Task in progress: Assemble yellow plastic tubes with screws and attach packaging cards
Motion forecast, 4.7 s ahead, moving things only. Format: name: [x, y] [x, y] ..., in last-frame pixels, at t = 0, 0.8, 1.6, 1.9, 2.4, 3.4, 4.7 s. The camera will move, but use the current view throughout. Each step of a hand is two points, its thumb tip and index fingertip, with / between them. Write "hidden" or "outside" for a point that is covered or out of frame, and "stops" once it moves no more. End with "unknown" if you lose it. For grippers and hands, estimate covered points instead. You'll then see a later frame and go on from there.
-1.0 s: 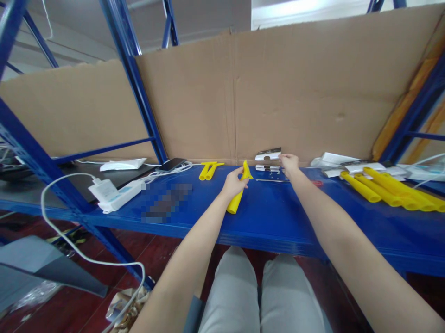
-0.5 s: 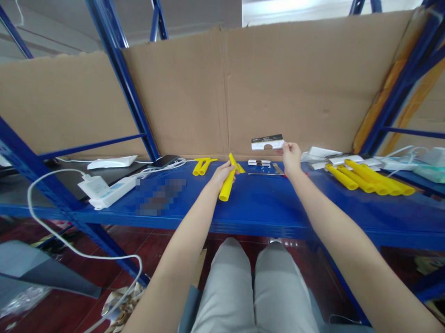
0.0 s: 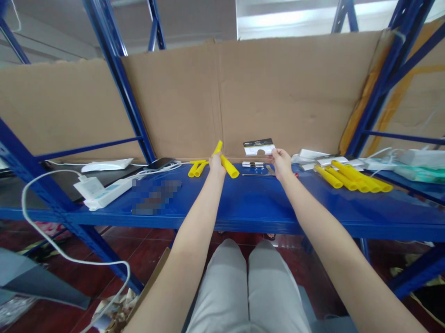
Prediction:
yellow T-shaped plastic tube handle: [226, 180] [230, 172] [234, 165] [253, 171] [258, 182] stops
black and white packaging card: [259, 147] [245, 162] [245, 158] [242, 164] [243, 162] [251, 157] [248, 160]
right hand: [271, 147]/[272, 153] [253, 153]/[257, 160] [253, 152]/[260, 158] [250, 158]/[256, 162] unknown

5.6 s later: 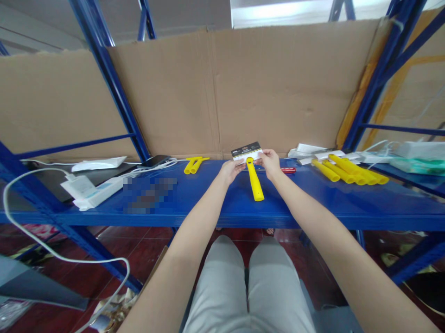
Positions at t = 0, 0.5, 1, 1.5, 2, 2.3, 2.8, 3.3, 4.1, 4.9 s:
yellow T-shaped plastic tube handle: [254, 179] [254, 178] [251, 174] [251, 167] [248, 165] [244, 168] [193, 170] [185, 172] [186, 170] [181, 169]
black and white packaging card: [247, 153] [246, 153] [252, 149] [257, 147] [253, 149] [251, 151] [201, 151] [191, 158] [193, 158] [191, 153]
left hand: [244, 160]/[244, 156] [243, 160]/[241, 156] [256, 164]/[253, 162] [254, 172]/[254, 152] [248, 174]/[247, 152] [244, 172]/[249, 152] [202, 164]/[203, 155] [196, 168]/[194, 164] [192, 166]/[192, 165] [191, 163]/[192, 159]
right hand: [257, 152]/[261, 151] [256, 153]/[262, 152] [264, 150]/[270, 149] [268, 149]/[275, 148] [264, 150]/[270, 148] [261, 151]/[268, 149] [250, 150]/[254, 151] [249, 156]/[252, 153] [249, 156]/[251, 154] [253, 156]/[254, 153]

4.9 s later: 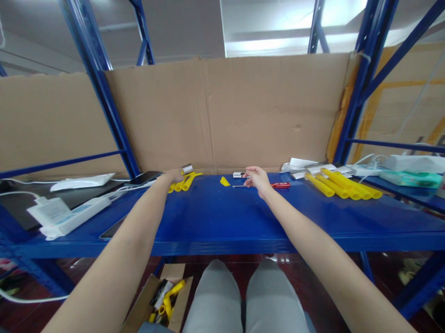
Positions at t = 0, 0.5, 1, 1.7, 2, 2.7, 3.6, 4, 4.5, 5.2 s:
yellow T-shaped plastic tube handle: [172, 186] [177, 185] [182, 182] [190, 177] [211, 180] [229, 185] [233, 187] [234, 187] [231, 188] [229, 187]
black and white packaging card: [184, 169] [188, 169] [193, 167] [201, 164] [224, 164] [233, 174] [242, 168] [242, 168] [237, 171] [232, 170]
right hand: [247, 172]/[247, 168] [248, 173]/[247, 169] [247, 173]/[247, 169] [247, 173]/[246, 170] [244, 168]/[244, 168] [243, 177]/[246, 175] [250, 172]/[255, 172] [251, 172]/[255, 172] [245, 174]/[247, 174] [238, 177]/[235, 176]

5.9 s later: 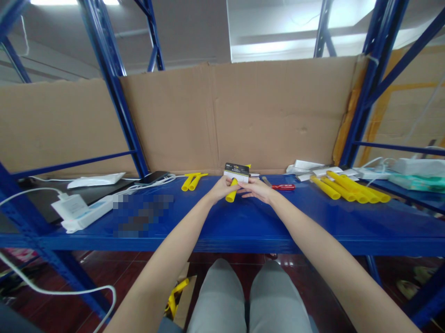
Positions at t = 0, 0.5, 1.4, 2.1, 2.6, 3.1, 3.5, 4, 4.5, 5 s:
yellow T-shaped plastic tube handle: [233, 188] [239, 184] [233, 188] hidden hidden [211, 179] [214, 185] [215, 190] [216, 191] [216, 196]
black and white packaging card: [236, 172] [244, 170] [230, 179] [229, 184] [230, 184] [231, 184] [260, 165] stops
left hand: [245, 185]/[236, 183] [239, 176]/[236, 181] [212, 164]/[227, 167] unknown
right hand: [237, 183]/[235, 181] [243, 178]/[241, 175] [237, 182]/[233, 181] [236, 182]/[231, 182] [238, 182]/[232, 184] [242, 177]/[236, 180] [267, 167]/[269, 164] [270, 164]/[270, 165] [263, 166]/[267, 167] [263, 166]/[266, 167]

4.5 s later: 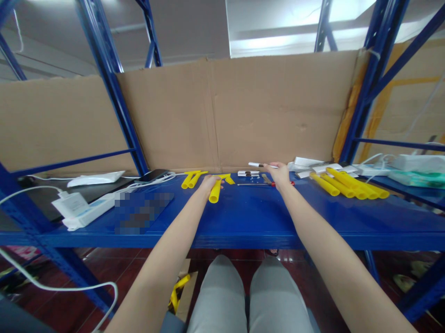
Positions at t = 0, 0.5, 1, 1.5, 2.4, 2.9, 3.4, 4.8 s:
yellow T-shaped plastic tube handle: [216, 189] [216, 194] [217, 198] [218, 202] [219, 203] [220, 202] [219, 200] [214, 199]
black and white packaging card: [262, 166] [261, 166] [253, 165] [248, 170] stops
left hand: [221, 178]/[221, 174] [222, 180]/[218, 174] [229, 185]/[224, 176] [231, 186]/[222, 176] [236, 191]/[232, 178] [235, 189]/[227, 176] [231, 185]/[232, 180] [225, 182]/[225, 183]
right hand: [263, 163]/[266, 164] [262, 163]/[265, 165] [256, 166]/[258, 165] [252, 169]/[250, 168] [254, 174]/[249, 166] [254, 168]/[253, 160] [271, 165]/[268, 163] [279, 183]/[279, 180]

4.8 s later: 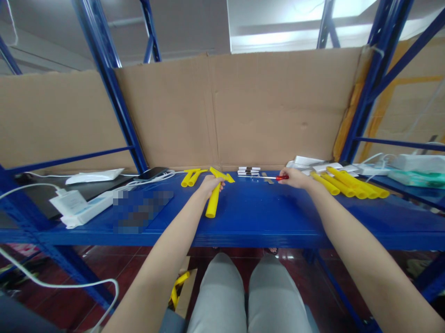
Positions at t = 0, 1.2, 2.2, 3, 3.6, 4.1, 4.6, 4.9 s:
red-handled screwdriver: [276, 178] [271, 180] [270, 180] [267, 180] [265, 180] stops
right hand: [280, 182]/[279, 179] [274, 182]/[275, 180] [274, 181]/[273, 180] [270, 182]/[269, 182] [266, 183]/[268, 183] [265, 182]/[266, 181] stops

